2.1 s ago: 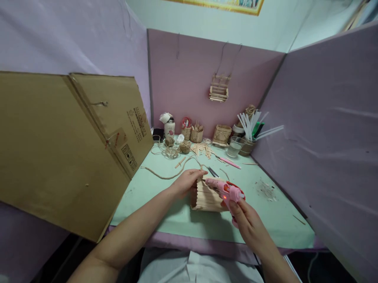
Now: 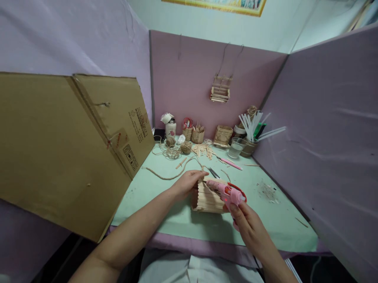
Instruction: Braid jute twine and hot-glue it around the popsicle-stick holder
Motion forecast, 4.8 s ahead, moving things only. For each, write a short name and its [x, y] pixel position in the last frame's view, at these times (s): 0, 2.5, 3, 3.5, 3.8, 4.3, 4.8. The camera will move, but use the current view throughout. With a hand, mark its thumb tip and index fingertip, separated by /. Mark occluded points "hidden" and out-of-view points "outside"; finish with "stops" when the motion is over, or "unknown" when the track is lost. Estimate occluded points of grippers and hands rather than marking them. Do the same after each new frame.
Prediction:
pink hot glue gun: [229, 193] [229, 205] [230, 208] [230, 210] [231, 211] [231, 215] [267, 195]
right hand: [229, 202]/[221, 205] [233, 214]/[227, 220] [234, 218]/[223, 214] [234, 221]/[222, 206] [234, 223]/[222, 206] [235, 229]/[223, 217] [262, 196]/[268, 202]

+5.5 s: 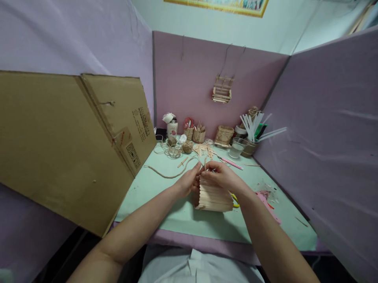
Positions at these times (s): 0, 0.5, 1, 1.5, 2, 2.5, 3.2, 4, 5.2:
braided jute twine band: [201, 171] [203, 177] [203, 181] [204, 186] [203, 187] stops
left hand: [202, 161]/[209, 174] [201, 161]/[210, 174] [201, 162]/[210, 174] [209, 175]/[211, 175] [209, 178]/[211, 175] [209, 178]/[209, 174] [207, 175]/[204, 170] [208, 184]/[208, 173] [208, 196]/[210, 174]
right hand: [202, 172]/[201, 175] [208, 178]/[209, 183] [208, 187]/[205, 188] [207, 190]/[205, 190] [209, 196]/[206, 196] [208, 199]/[204, 196] [209, 208]/[208, 193] [209, 208]/[203, 198] [211, 210]/[206, 201]

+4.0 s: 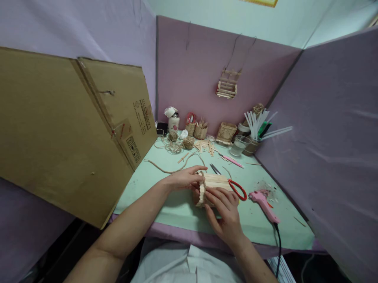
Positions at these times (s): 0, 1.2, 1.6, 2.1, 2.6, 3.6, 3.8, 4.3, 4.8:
popsicle-stick holder: [213, 191] [213, 191] [213, 190] [214, 190] [211, 179] [217, 179] [217, 183] [217, 187] [217, 188]
braided jute twine band: [204, 186] [204, 186] [204, 187] [203, 188] [205, 172] [211, 173] [211, 177] [208, 181] [207, 181]
left hand: [208, 180]/[209, 169] [208, 193]/[211, 170] [190, 172]/[190, 170] [193, 193]/[194, 186] [208, 187]/[210, 178] [211, 191]/[218, 179] [214, 197]/[218, 183] [212, 187]/[216, 184] [213, 189]/[217, 185]
right hand: [209, 204]/[204, 195] [210, 207]/[206, 198] [210, 207]/[208, 197] [217, 209]/[225, 177] [208, 190]/[217, 173] [214, 189]/[209, 181] [214, 193]/[209, 186] [212, 198]/[207, 191] [212, 198]/[207, 195]

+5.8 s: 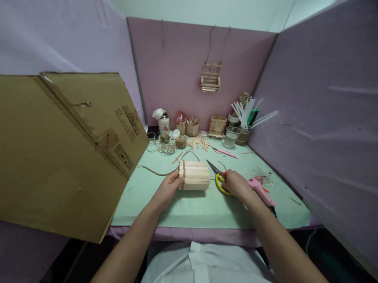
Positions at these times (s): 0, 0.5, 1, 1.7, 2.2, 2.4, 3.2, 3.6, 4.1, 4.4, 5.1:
red and yellow scissors: [220, 174] [232, 183] [218, 192] [209, 190] [207, 189] [206, 189] [207, 190] [224, 175] [216, 171] stops
left hand: [186, 177]/[190, 175] [180, 186]/[176, 170] [182, 189]/[185, 188] [179, 185]/[180, 185] [179, 186]/[180, 186] [180, 185]/[181, 186] [179, 185]/[180, 185] [166, 179]/[169, 175] [178, 174]/[180, 172] [180, 179]/[184, 164] [182, 186]/[190, 183]
right hand: [227, 182]/[227, 179] [246, 195]/[242, 188] [224, 199]/[225, 190] [215, 195]/[215, 188] [212, 193]/[212, 188] [210, 193]/[211, 186] [212, 191]/[211, 188] [224, 181]/[227, 176] [222, 177]/[221, 176] [241, 181]/[242, 176] [252, 186]/[260, 193]

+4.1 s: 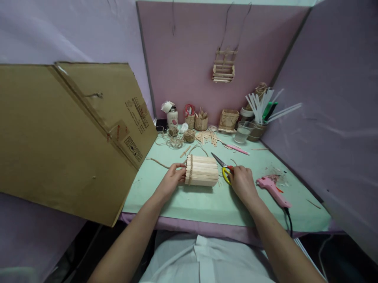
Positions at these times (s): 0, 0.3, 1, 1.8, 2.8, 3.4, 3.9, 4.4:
pink hot glue gun: [270, 188] [270, 188] [270, 184] [226, 193] [199, 197] stops
braided jute twine band: [191, 168] [191, 170] [190, 173] [190, 173] [190, 175] stops
left hand: [186, 167]/[187, 165] [188, 172]/[193, 158] [189, 180]/[198, 177] [191, 172]/[195, 173] [191, 169]/[193, 170] stops
right hand: [231, 172]/[230, 172] [252, 178]/[254, 173] [264, 183]/[272, 191] [232, 199]/[221, 198] [214, 200]/[210, 202] stops

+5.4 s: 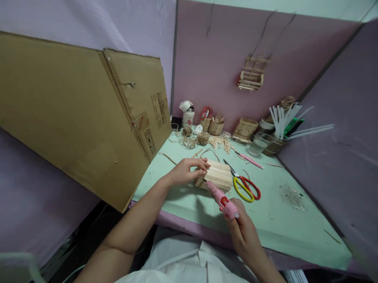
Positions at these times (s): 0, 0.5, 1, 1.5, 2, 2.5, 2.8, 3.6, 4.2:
pink hot glue gun: [224, 203] [226, 205] [270, 207] [279, 205] [280, 205] [283, 209] stops
braided jute twine band: [203, 179] [202, 179] [202, 177] [205, 170] [205, 170] [206, 170] [204, 168] [218, 176] [220, 178]
left hand: [206, 174]/[207, 174] [207, 175]/[207, 176] [206, 176]/[207, 180] [206, 171]/[200, 179] [206, 178]/[204, 178] [209, 177]/[205, 177] [206, 182]/[207, 174] [216, 191]/[213, 196] [219, 193]/[217, 200]
right hand: [227, 210]/[222, 214] [228, 214]/[221, 213] [268, 213]/[258, 206] [276, 206]/[284, 209] [273, 204]/[286, 197] [209, 193]/[215, 176] [209, 189]/[214, 174] [229, 188]/[225, 188] [230, 189]/[224, 191]

